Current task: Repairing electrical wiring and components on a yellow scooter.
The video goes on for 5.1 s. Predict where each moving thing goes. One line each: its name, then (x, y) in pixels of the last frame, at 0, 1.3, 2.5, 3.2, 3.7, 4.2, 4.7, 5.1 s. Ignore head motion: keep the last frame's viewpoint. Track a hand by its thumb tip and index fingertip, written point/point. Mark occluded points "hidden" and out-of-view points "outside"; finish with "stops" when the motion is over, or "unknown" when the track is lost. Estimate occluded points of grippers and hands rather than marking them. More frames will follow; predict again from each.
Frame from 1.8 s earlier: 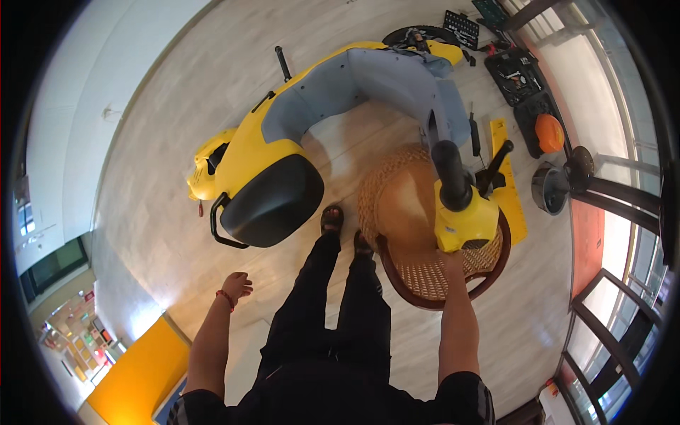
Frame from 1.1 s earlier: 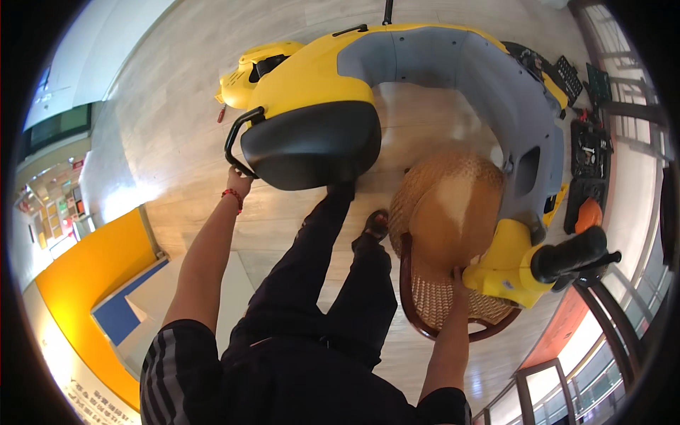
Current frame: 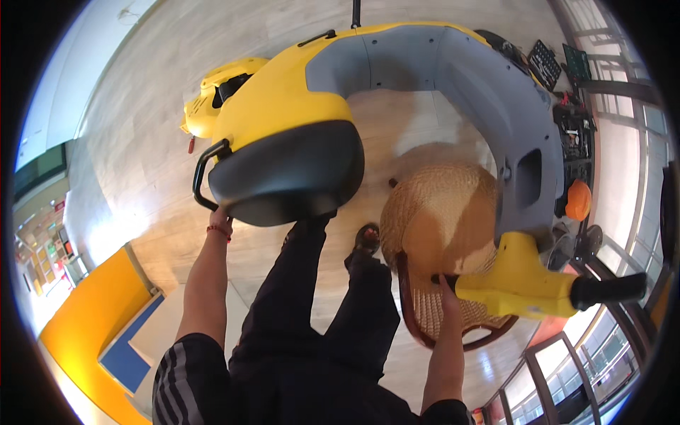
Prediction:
yellow electric scooter: (382, 66) outside outside (377, 1) outside (374, 0) stops
left hand: (226, 205)/(223, 202) (190, 74)/(188, 88) (174, 38)/(171, 38) (173, 54)/(163, 60) (214, 118)/(217, 118) (222, 90)/(226, 83) (307, 48)/(309, 53) (218, 107)/(225, 100)
right hand: (445, 279)/(453, 274) (617, 151)/(617, 155) unknown

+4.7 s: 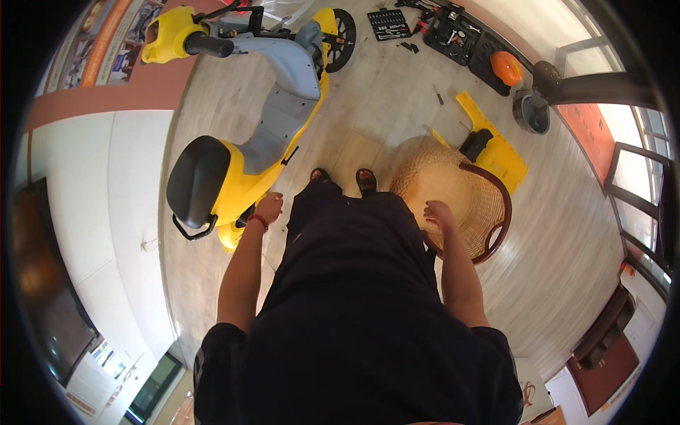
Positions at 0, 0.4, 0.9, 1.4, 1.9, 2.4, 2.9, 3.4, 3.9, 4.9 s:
left hand: (278, 201)/(281, 198) (270, 253)/(270, 246) (271, 147)/(274, 146) (299, 198)/(301, 200) (384, 247)/(389, 243) (375, 283)/(377, 276) (433, 235)/(432, 229) (405, 388)/(406, 383) outside outside
right hand: (427, 203)/(425, 204) (429, 219)/(427, 224) (422, 182)/(419, 186) (453, 155)/(453, 162) (416, 58)/(418, 60) (307, 158)/(311, 155) (270, 232)/(274, 229) (286, 317)/(285, 314) outside outside

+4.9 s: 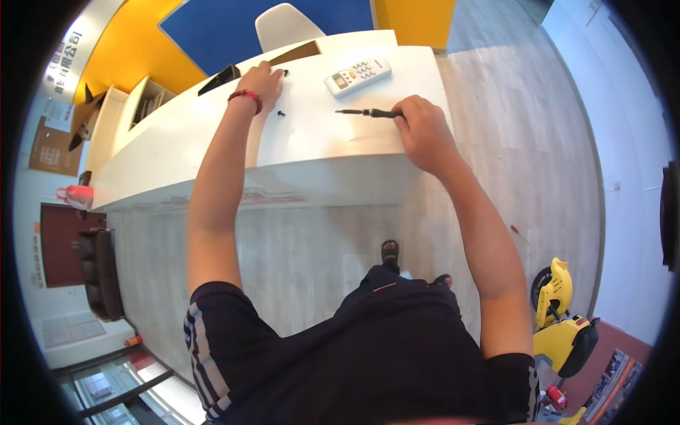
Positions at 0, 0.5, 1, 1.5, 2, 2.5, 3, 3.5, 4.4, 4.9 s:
black L-shaped socket screwdriver: (380, 113) (373, 112) (377, 108) (388, 104) (485, 277) (499, 361) (463, 385) (476, 400) outside outside
small black screw: (286, 72) (277, 75) (269, 79) hidden hidden hidden hidden hidden hidden hidden
left hand: (280, 73)/(269, 74) (293, 53)/(293, 56) (268, 80)/(270, 75) (292, 112)/(292, 108) (392, 209)/(398, 206) (513, 322)/(514, 324) (547, 354)/(543, 359) (549, 392)/(547, 395) (531, 413)/(529, 413) (527, 415)/(524, 415)
right hand: (397, 120)/(396, 116) (399, 117)/(399, 114) (401, 114)/(401, 112) (403, 113)/(404, 108) (479, 284)/(473, 282) (489, 363)/(485, 359) (462, 381)/(452, 379) (476, 395)/(466, 393) outside outside

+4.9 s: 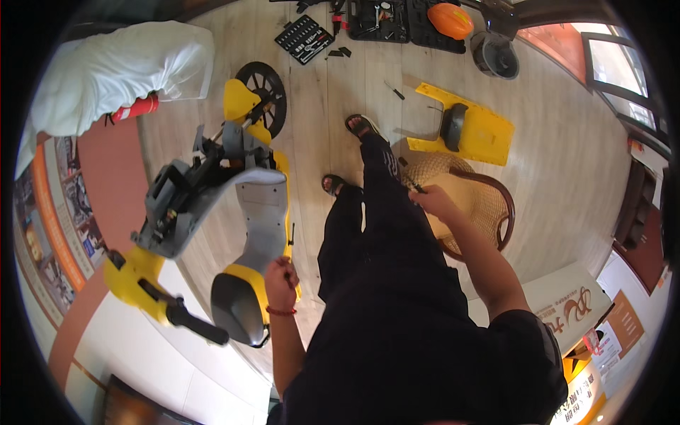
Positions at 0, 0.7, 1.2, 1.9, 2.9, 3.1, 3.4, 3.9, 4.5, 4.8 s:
black L-shaped socket screwdriver: (416, 187) (436, 91) (431, 80) hidden hidden hidden (422, 34) (310, 122) (304, 116) (304, 114)
yellow scooter fairing panel with black insert: (467, 127) (467, 127) (457, 130) (461, 112) (456, 100) (461, 95) (460, 119) (418, 68) stops
left hand: (285, 266)/(287, 258) (322, 188)/(325, 185) (326, 193)/(325, 188) (326, 212)/(325, 206) (324, 207)/(323, 200) (325, 193)/(324, 185) (328, 187)/(324, 180) (311, 141)/(314, 137) (304, 130)/(305, 120) (303, 132)/(303, 123)
right hand: (410, 193)/(416, 201) (440, 98)/(441, 82) (437, 84)/(438, 82) (457, 52)/(456, 51) (442, 44)/(443, 40) (451, 41)/(452, 38) (415, 40)/(413, 43) (312, 134)/(311, 135) (308, 129)/(302, 126) (307, 126)/(301, 123)

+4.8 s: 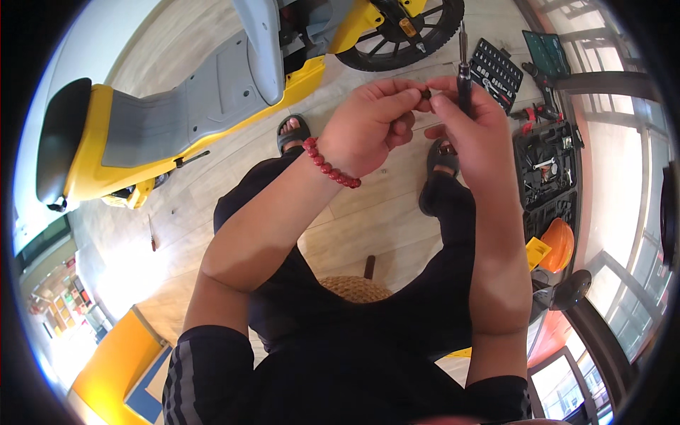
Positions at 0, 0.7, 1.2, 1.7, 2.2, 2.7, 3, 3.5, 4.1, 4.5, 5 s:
black L-shaped socket screwdriver: (464, 87) (454, 112) (456, 124) (444, 133) (446, 142) (451, 140) (504, 98) (441, 108) (447, 36) (426, 30) (425, 29)
small black screw: (426, 93) (403, 76) (407, 78) (397, 86) (399, 100) (407, 97) (475, 50) (447, 27) (420, 9) (406, 1) (409, 1)
small black screw: hidden hidden hidden hidden hidden hidden (397, 78) (392, 148) (393, 54) hidden hidden
left hand: (414, 94)/(433, 90) (390, 70)/(404, 71) (392, 71)/(410, 70) (387, 77)/(399, 75) (391, 92)/(400, 96) (397, 81)/(409, 92) (389, 64)/(396, 69) (394, 137)/(396, 145) (389, 46)/(398, 48) (404, 38)/(415, 38) (408, 38)/(419, 38)
right hand: (437, 99)/(431, 84) (462, 138)/(453, 118) (468, 146)/(457, 132) (461, 149)/(450, 139) (464, 156)/(453, 157) (468, 158)/(455, 160) (513, 119)/(502, 106) (444, 118)/(437, 111) (448, 45)/(446, 40) (435, 41)/(430, 38) (432, 37)/(426, 34)

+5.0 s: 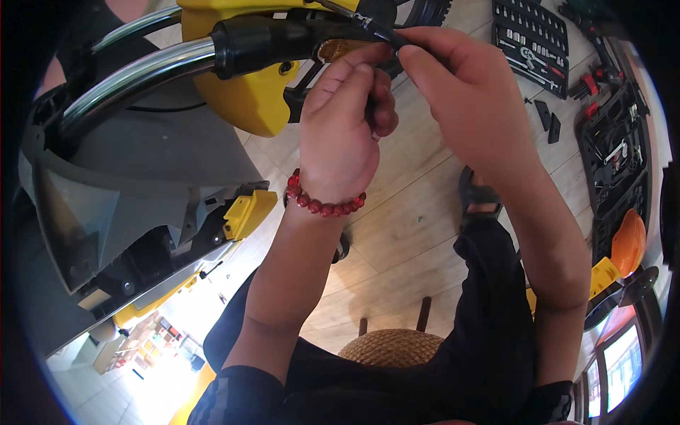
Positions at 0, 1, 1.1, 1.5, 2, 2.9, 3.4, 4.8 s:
black L-shaped socket screwdriver: (387, 35) (397, 49) (394, 51) (407, 53) (420, 46) (428, 56) (417, 60) (395, 66)
left hand: (363, 69)/(388, 55) (353, 30)/(379, 28) (348, 30)/(379, 27) (345, 14)/(391, 11) (351, 14)/(397, 3) (364, 22)/(407, 19) (353, 11)/(399, 9) (335, 20)/(384, 27)
right hand: (407, 53)/(396, 42) (454, 44)/(448, 18) (440, 78)/(429, 68) (481, 75)/(465, 53) (461, 89)/(461, 63) (470, 95)/(465, 43) (463, 98)/(472, 53) (407, 156)/(420, 101)

